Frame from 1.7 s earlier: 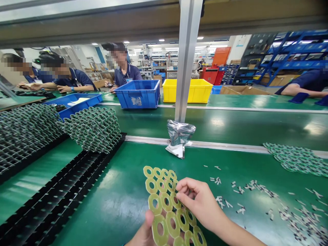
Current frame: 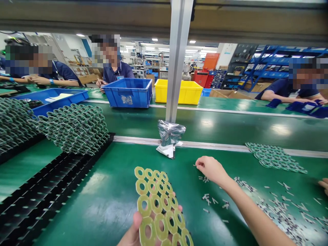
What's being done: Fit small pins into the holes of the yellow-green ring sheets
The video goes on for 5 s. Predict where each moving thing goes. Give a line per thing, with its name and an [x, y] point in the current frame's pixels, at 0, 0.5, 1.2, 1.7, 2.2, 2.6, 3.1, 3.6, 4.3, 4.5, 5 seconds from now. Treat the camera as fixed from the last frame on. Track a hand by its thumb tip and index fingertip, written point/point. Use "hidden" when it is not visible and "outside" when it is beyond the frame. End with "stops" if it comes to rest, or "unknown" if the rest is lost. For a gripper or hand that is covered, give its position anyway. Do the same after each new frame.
yellow-green ring sheet: [160, 207] [160, 207] [157, 207] [150, 204] stops
small white and black pin: [194, 165] [194, 165] [191, 167] [163, 201] hidden hidden hidden hidden hidden hidden hidden
left hand: [136, 210]/[172, 197] [134, 209]/[170, 198] [132, 204]/[169, 194] [129, 198]/[161, 188] [128, 200]/[162, 187] [129, 201]/[161, 190] [127, 200]/[159, 191] [129, 201]/[160, 190] [131, 203]/[161, 191] [131, 204]/[160, 189] [132, 205]/[163, 190]
right hand: [200, 164]/[197, 168] [199, 164]/[192, 165] [192, 166]/[191, 168] [167, 198]/[168, 193] [167, 199]/[167, 195] [167, 200]/[167, 195] [167, 201]/[167, 195] [167, 199]/[167, 195] [169, 200]/[164, 199] [168, 200]/[164, 200] [168, 199]/[166, 208]

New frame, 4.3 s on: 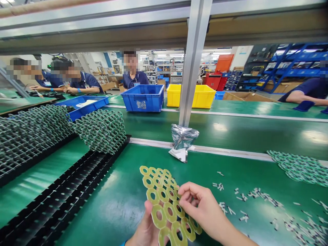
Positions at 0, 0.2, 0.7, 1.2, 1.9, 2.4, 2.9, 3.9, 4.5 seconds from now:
yellow-green ring sheet: [167, 204] [167, 204] [166, 204] [167, 202] [168, 201] [166, 199] [165, 198] [160, 195] [160, 195]
small white and black pin: [215, 185] [215, 185] [215, 185] [215, 185] [215, 185] [212, 177] [199, 199] hidden hidden
left hand: [150, 199]/[176, 192] [150, 200]/[175, 190] [150, 201]/[178, 191] [147, 196]/[173, 188] [147, 195]/[175, 188] [146, 192]/[171, 185] [145, 192]/[171, 184] [143, 191]/[165, 183] [143, 191]/[163, 183]
right hand: [183, 203]/[179, 201] [183, 202]/[179, 201] [182, 201]/[180, 210] [208, 180]/[205, 182] [210, 174]/[206, 174] [210, 178]/[205, 179] [188, 193]/[189, 192] [184, 207]/[182, 200] [187, 206]/[181, 205]

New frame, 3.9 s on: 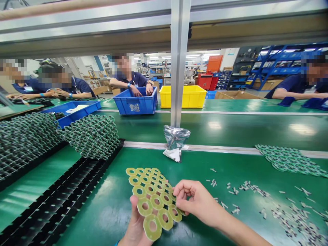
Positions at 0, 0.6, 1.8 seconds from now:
right hand: [177, 206]/[175, 199] [180, 205]/[174, 204] [224, 184]/[221, 186]

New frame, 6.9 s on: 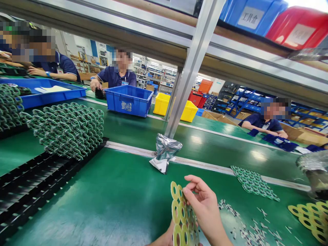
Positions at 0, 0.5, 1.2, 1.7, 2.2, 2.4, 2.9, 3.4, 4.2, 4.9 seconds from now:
small white and black pin: hidden hidden hidden [194, 185] [191, 189] [191, 180] [193, 179] [195, 176] [180, 194] hidden
left hand: [193, 226]/[205, 224] outside/[190, 212] outside/[188, 206] [171, 217]/[175, 201] [171, 223]/[183, 210] [172, 223]/[182, 205] [172, 222]/[185, 210] [171, 225]/[193, 221] [163, 224]/[188, 210] [173, 227]/[189, 212]
right hand: [184, 187]/[184, 179] [185, 187]/[184, 191] [184, 189]/[182, 197] [199, 190]/[197, 193] [195, 190]/[194, 194] [192, 182]/[191, 182] [194, 177]/[192, 176] [194, 178]/[194, 175] [180, 193]/[182, 195] [179, 194]/[180, 193]

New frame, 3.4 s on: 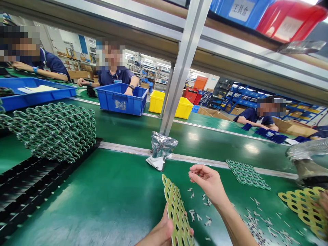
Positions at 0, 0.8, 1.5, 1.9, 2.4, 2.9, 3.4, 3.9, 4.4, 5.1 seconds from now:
small white and black pin: [190, 172] [176, 191] hidden hidden hidden hidden hidden hidden hidden hidden
left hand: [167, 222]/[189, 216] [159, 222]/[185, 206] [169, 224]/[185, 208] [174, 212]/[189, 211] [166, 231]/[183, 190] [166, 234]/[181, 192] [170, 235]/[179, 192] [168, 222]/[173, 198] [168, 219]/[183, 203] [168, 221]/[189, 218]
right hand: [190, 174]/[190, 171] [176, 189]/[178, 191] [174, 191]/[176, 189] [175, 190]/[176, 188] [175, 193]/[173, 191] [178, 192]/[176, 198] [176, 194]/[174, 202] [196, 190]/[194, 193] [195, 182]/[193, 185] [191, 185]/[189, 187]

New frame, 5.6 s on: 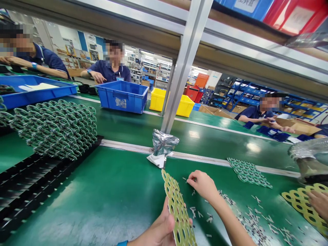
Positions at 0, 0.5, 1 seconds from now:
left hand: [170, 217]/[183, 201] [164, 206]/[183, 199] [162, 201]/[180, 196]

